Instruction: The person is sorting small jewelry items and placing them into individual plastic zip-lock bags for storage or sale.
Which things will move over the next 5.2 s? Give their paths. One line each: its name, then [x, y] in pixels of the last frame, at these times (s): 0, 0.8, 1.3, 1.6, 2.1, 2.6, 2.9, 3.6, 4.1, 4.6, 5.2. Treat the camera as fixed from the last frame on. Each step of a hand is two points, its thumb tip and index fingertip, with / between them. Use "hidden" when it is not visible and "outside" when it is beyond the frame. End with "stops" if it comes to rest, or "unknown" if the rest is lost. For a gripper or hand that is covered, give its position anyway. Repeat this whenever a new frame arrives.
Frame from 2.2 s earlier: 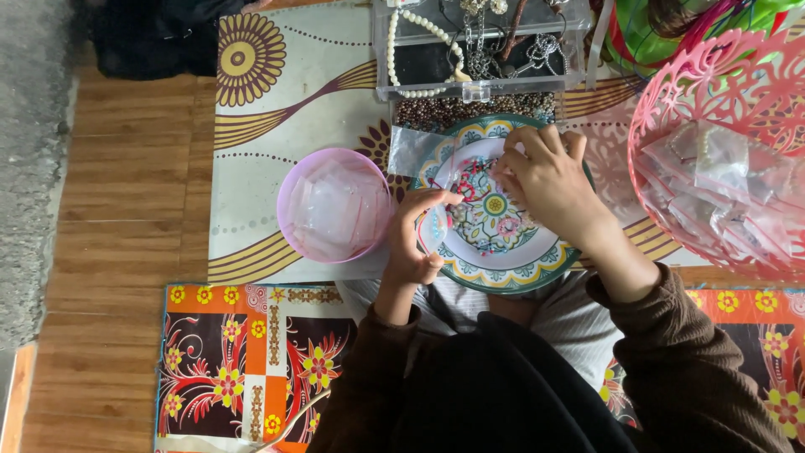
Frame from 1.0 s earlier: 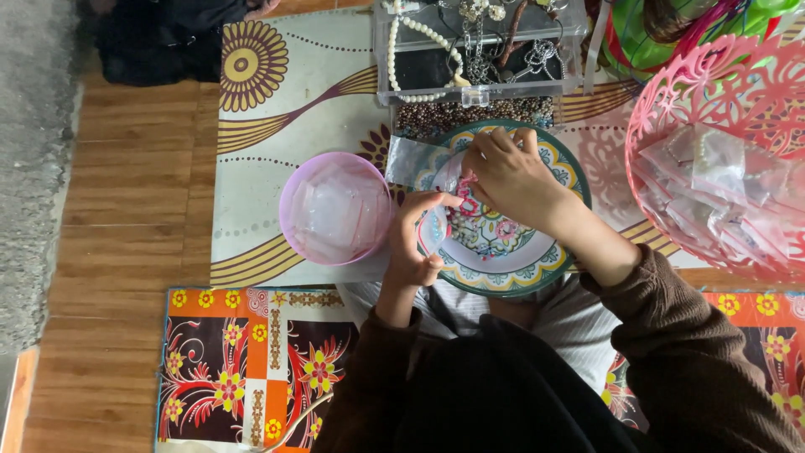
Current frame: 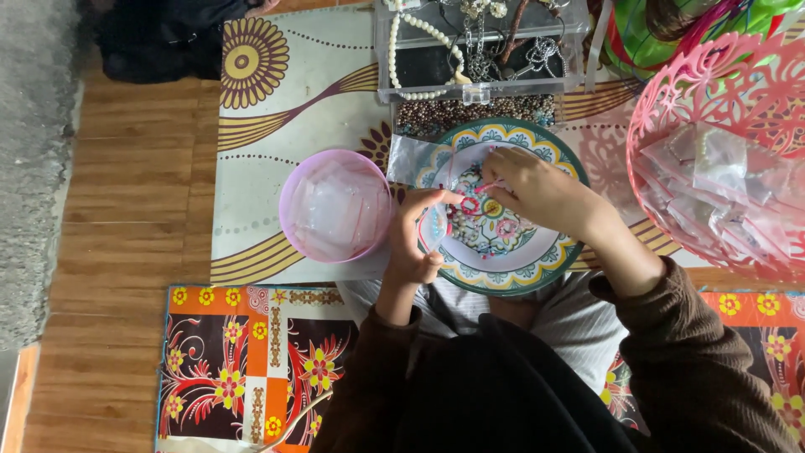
small pink jewelry piece: [487, 187] [467, 204] [467, 204] [467, 203] [491, 199] [499, 169] [501, 167] [498, 170] hidden hidden hidden
right hand: [492, 187]/[489, 178] [515, 171]/[515, 153] [494, 153]/[510, 156] [464, 207]/[481, 193] [491, 182]/[498, 178] [500, 162]/[513, 161] [513, 169]/[525, 161] [493, 174]/[502, 161] [468, 175]/[486, 171] [458, 189]/[475, 175] [476, 162]/[488, 157]

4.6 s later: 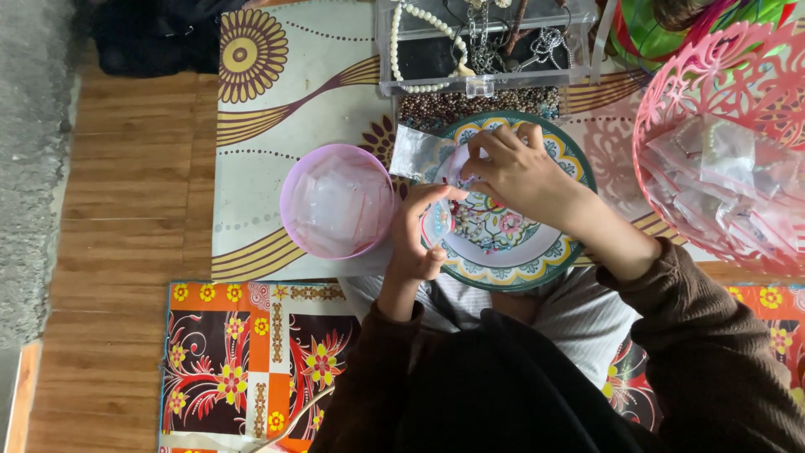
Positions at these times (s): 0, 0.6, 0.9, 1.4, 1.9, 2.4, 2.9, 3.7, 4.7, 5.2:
small clear zip-lock bag: [436, 221] [438, 221] [438, 221] [437, 222] [437, 222] [439, 222] [439, 223] [431, 224] [501, 147] [527, 164]
left hand: [441, 257]/[450, 187] [441, 259]/[452, 186] [441, 259]/[452, 186] [440, 258]/[451, 187] [441, 258]/[452, 187] [440, 259]/[451, 186] [441, 259]/[450, 186] [409, 259]/[435, 186] [504, 154]/[503, 146] [518, 168]/[514, 163]
right hand: [462, 185]/[479, 171] [480, 156]/[492, 152] [483, 166]/[489, 159] [474, 182]/[489, 169] [465, 184]/[474, 179] [500, 146]/[503, 152] [506, 143]/[503, 149] [486, 202]/[492, 187] [518, 157]/[524, 135] [548, 151]/[554, 145]

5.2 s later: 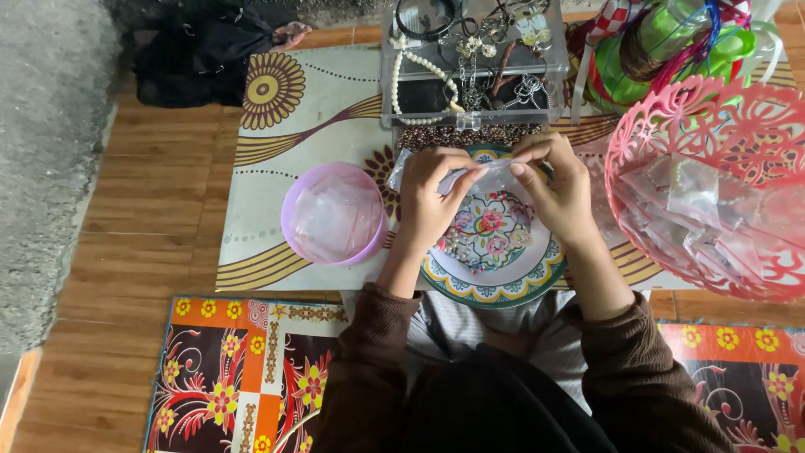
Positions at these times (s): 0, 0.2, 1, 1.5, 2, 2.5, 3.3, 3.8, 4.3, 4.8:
small clear zip-lock bag: [491, 171] [493, 170] [499, 181] [493, 187] [492, 193] [494, 189] [492, 189] [493, 185] stops
left hand: [481, 171]/[477, 167] [486, 171]/[478, 169] [488, 175]/[489, 171] [487, 180]/[486, 176] [487, 177]/[486, 174] [485, 179]/[484, 159] [493, 186]/[489, 157] [488, 181]/[490, 159] stops
right hand: [509, 164]/[514, 160] [511, 163]/[517, 159] [510, 171]/[512, 168] [499, 181]/[502, 177] [497, 186]/[499, 179] [502, 179]/[503, 176] [499, 181]/[500, 176] [499, 183]/[500, 177] [498, 181]/[500, 178] [496, 188]/[501, 187]

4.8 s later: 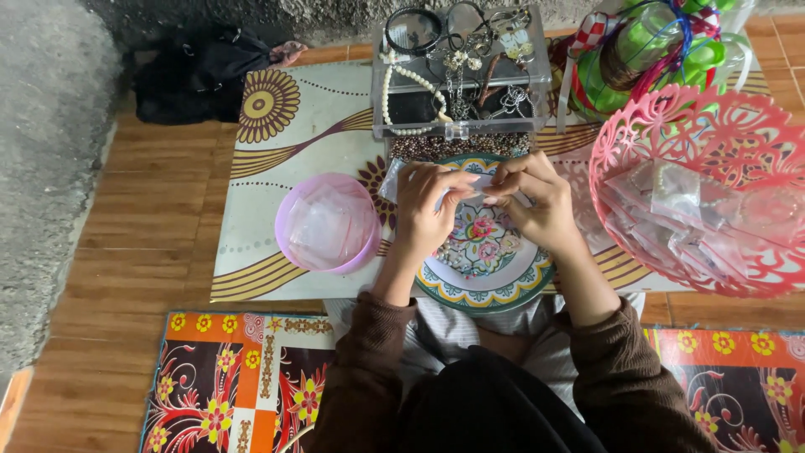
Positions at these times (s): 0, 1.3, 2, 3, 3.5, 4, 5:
small clear zip-lock bag: [479, 190] [683, 179] [691, 184] stops
small clear zip-lock bag: [392, 180] [392, 180] [408, 181] [476, 115] [462, 158] [465, 190] [455, 173]
left hand: [473, 184]/[478, 174] [707, 207]/[725, 208] [376, 215]/[369, 217] [470, 186]/[439, 146] [472, 180]/[434, 141] [467, 214]/[406, 200] [466, 185]/[427, 134]
right hand: [485, 195]/[490, 193] outside/[800, 230] [451, 229]/[451, 199] [484, 132]/[486, 129] [475, 170]/[470, 172] [475, 175]/[459, 169] [488, 167]/[479, 152]

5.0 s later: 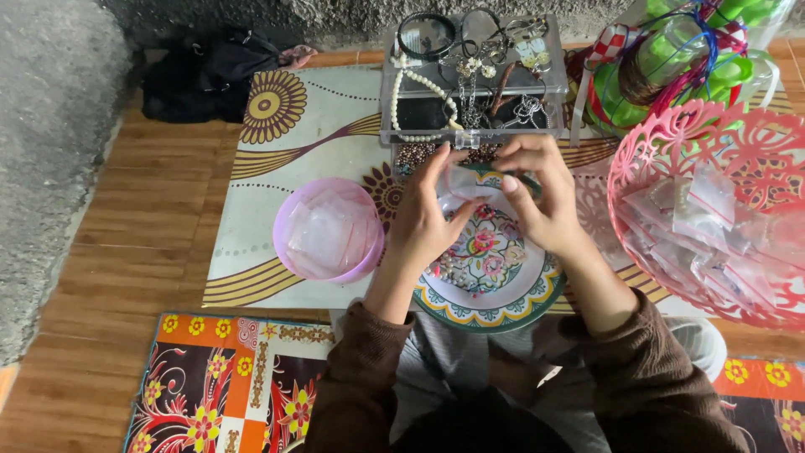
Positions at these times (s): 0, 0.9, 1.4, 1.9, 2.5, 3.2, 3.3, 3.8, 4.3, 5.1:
pink and white bead bracelet with dark cord: [438, 269] [438, 269] [438, 269] [438, 269] [438, 269] [438, 269] [438, 269] [438, 269] [438, 269] [455, 244]
left hand: [480, 196]/[443, 142] [488, 210]/[468, 152] [478, 200]/[461, 144] [473, 193]/[452, 137] [489, 204]/[474, 148] [485, 200]/[467, 143] [484, 200]/[466, 143] [487, 206]/[471, 144] [484, 206]/[469, 148] [469, 185]/[442, 132]
right hand: [504, 178]/[496, 163] [491, 197]/[478, 192] [504, 185]/[504, 172] [496, 195]/[491, 189] [510, 205]/[506, 189] [520, 206]/[501, 196] [521, 207]/[500, 197] [520, 230]/[516, 217] [522, 222]/[524, 218] [468, 239]/[461, 230]

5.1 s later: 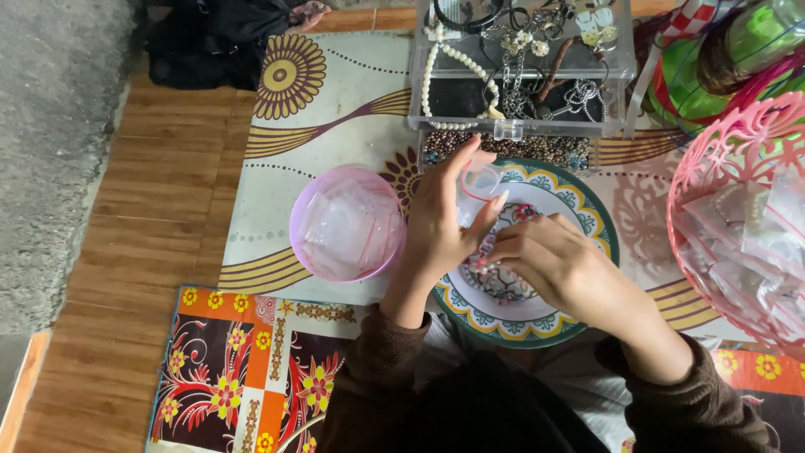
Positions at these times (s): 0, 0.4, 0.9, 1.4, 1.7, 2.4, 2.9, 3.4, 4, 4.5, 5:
small clear zip-lock bag: [479, 186] [511, 224] [510, 225] [510, 224] [508, 209] [528, 227] [546, 200] [544, 177] [548, 184] [544, 192] [552, 204]
pink and white bead bracelet with dark cord: [482, 262] [557, 224] [532, 223] [527, 223] [519, 214] [527, 237] [522, 233] [528, 213] [520, 217] [518, 219] [528, 232]
left hand: [501, 198]/[473, 136] [537, 244]/[511, 169] [534, 258]/[514, 168] [527, 251]/[509, 166] [519, 229]/[503, 159] [505, 230]/[520, 159] [529, 196]/[556, 114] [508, 197]/[532, 207] [511, 188]/[537, 215] [513, 192]/[541, 203] [530, 210]/[559, 180]
right hand: [498, 261]/[490, 250] [568, 211]/[579, 199] [549, 203]/[540, 199] [556, 191]/[527, 199] [546, 216]/[537, 200] [537, 220]/[520, 215] [531, 211]/[539, 194] [539, 184]/[554, 162] [533, 196]/[557, 171] [533, 200]/[543, 189] [536, 217]/[536, 212]

